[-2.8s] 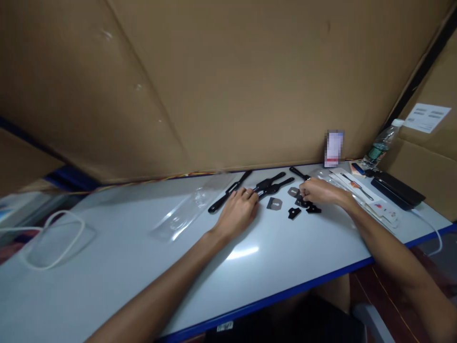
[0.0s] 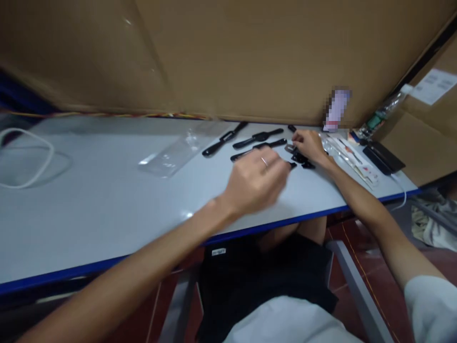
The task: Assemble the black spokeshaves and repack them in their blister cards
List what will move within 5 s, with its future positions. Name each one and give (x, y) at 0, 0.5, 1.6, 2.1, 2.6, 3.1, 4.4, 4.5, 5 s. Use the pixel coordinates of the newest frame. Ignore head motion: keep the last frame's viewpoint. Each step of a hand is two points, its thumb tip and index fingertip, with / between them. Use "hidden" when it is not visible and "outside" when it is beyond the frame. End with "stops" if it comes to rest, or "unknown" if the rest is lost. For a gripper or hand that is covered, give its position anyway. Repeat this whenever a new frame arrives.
black spokeshave body: (261, 146) (261, 146) (261, 146) (261, 146) (261, 146) (261, 146) (251, 158) stops
left hand: (285, 173)/(283, 181) (297, 253)/(298, 238) (300, 244)/(298, 239) unknown
right hand: (295, 145)/(291, 143) (293, 146)/(291, 146) (299, 139)/(295, 139) (307, 131)/(305, 132) (303, 136)/(301, 136) (294, 147)/(293, 146) (297, 151)/(297, 148) (299, 154)/(301, 151) (293, 155)/(300, 154)

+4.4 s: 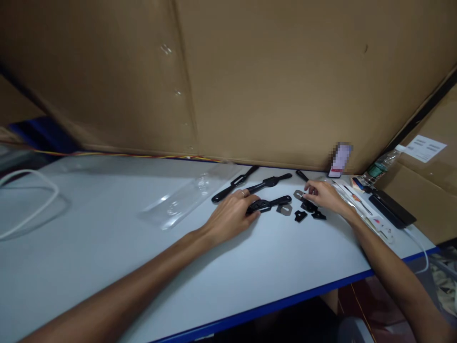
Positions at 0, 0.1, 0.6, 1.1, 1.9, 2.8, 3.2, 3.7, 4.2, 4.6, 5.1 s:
black spokeshave body: (261, 205) (261, 205) (264, 205) (265, 204) (265, 204) (267, 207) (259, 218) (260, 218) (271, 215) (271, 218) (273, 220)
slotted steel blade: (284, 210) (284, 210) (284, 210) (284, 210) (289, 213) (279, 189) (289, 186) (285, 194) (282, 199) (283, 200) (275, 207)
left hand: (257, 210)/(261, 204) (257, 210)/(260, 203) (257, 208)/(260, 200) (260, 209)/(265, 198) (259, 209)/(261, 203) (261, 212)/(267, 200) (257, 203)/(266, 201) (252, 219)/(253, 214) (259, 217)/(265, 212) (261, 219)/(263, 214) (263, 223)/(265, 212)
right hand: (305, 196)/(304, 192) (307, 199)/(309, 197) (303, 202)/(309, 201) (304, 195)/(301, 194) (288, 211)/(291, 209) (284, 189)/(276, 183) (294, 186)/(289, 182) (288, 191)/(285, 185) (285, 199)/(281, 198) (287, 198)/(281, 199) (276, 207)/(273, 202)

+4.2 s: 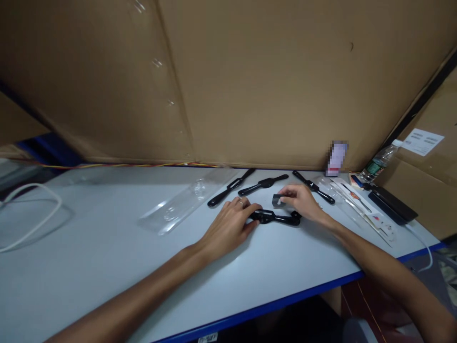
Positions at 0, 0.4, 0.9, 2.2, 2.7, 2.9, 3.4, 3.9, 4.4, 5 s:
slotted steel blade: (278, 200) (278, 201) (270, 209) (266, 225) (268, 225) stops
black blade clamp cap: (296, 214) (296, 214) (296, 214) (296, 214) (296, 214) (296, 214) (296, 214) (296, 214) (297, 216) (278, 208)
left hand: (255, 219)/(261, 213) (257, 221)/(259, 216) (259, 225)/(261, 213) (263, 230)/(265, 217) (259, 226)/(262, 217) (256, 225)/(261, 217) (264, 224)/(262, 220) stops
right hand: (280, 200)/(276, 199) (283, 199)/(277, 200) (271, 208)/(269, 203) (269, 231)/(265, 214) (270, 235)/(264, 214) (270, 236)/(263, 213) (268, 229)/(264, 209) (308, 194)/(305, 195) (299, 219)/(298, 215) (279, 210)/(285, 205)

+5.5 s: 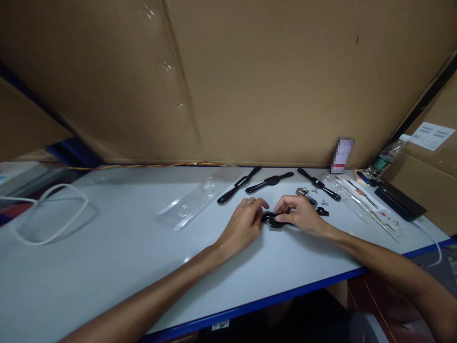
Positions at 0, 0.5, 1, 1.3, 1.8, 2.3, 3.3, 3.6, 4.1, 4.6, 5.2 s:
small silver thumb screw: hidden hidden hidden (305, 186) (306, 185) (274, 219) hidden hidden (275, 220) (278, 219) hidden
left hand: (259, 212)/(269, 211) (260, 212)/(269, 212) (264, 212)/(269, 214) (263, 212)/(269, 215) (262, 212)/(269, 214) (261, 213)/(270, 212) (261, 213)/(271, 212) (260, 218)/(271, 215) (278, 230)/(274, 218) stops
right hand: (274, 219)/(275, 215) (278, 215)/(279, 217) (314, 187)/(314, 189) (305, 188)/(302, 185) (306, 183)/(306, 185) (272, 218)/(278, 220) (271, 222)/(271, 227) (272, 221)/(272, 225) (277, 219)/(275, 224) (278, 226)/(274, 223) (272, 219)/(280, 224)

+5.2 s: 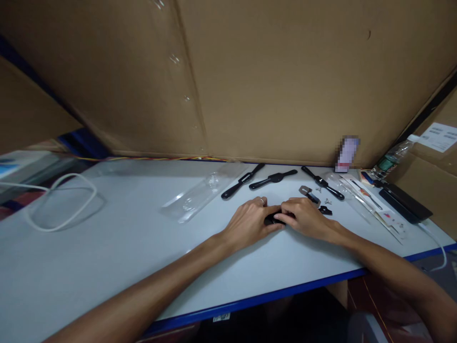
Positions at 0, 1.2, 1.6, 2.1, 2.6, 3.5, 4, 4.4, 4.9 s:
right hand: (275, 216)/(283, 221) (281, 210)/(281, 216) (285, 218)/(280, 216) (279, 218)/(277, 224) (278, 218)/(281, 227) (280, 211)/(278, 217) (279, 215)/(291, 227) (278, 215)/(284, 226) (279, 212)/(289, 223)

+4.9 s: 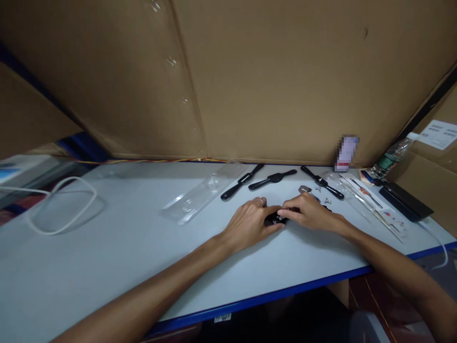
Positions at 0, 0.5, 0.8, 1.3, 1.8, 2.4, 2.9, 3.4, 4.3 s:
right hand: (278, 212)/(288, 223) (279, 213)/(293, 224) (277, 214)/(288, 226) (278, 215)/(280, 223) (280, 214)/(291, 224) (282, 210)/(281, 214) (287, 215)/(283, 221) (287, 215)/(283, 220) (278, 215)/(283, 218)

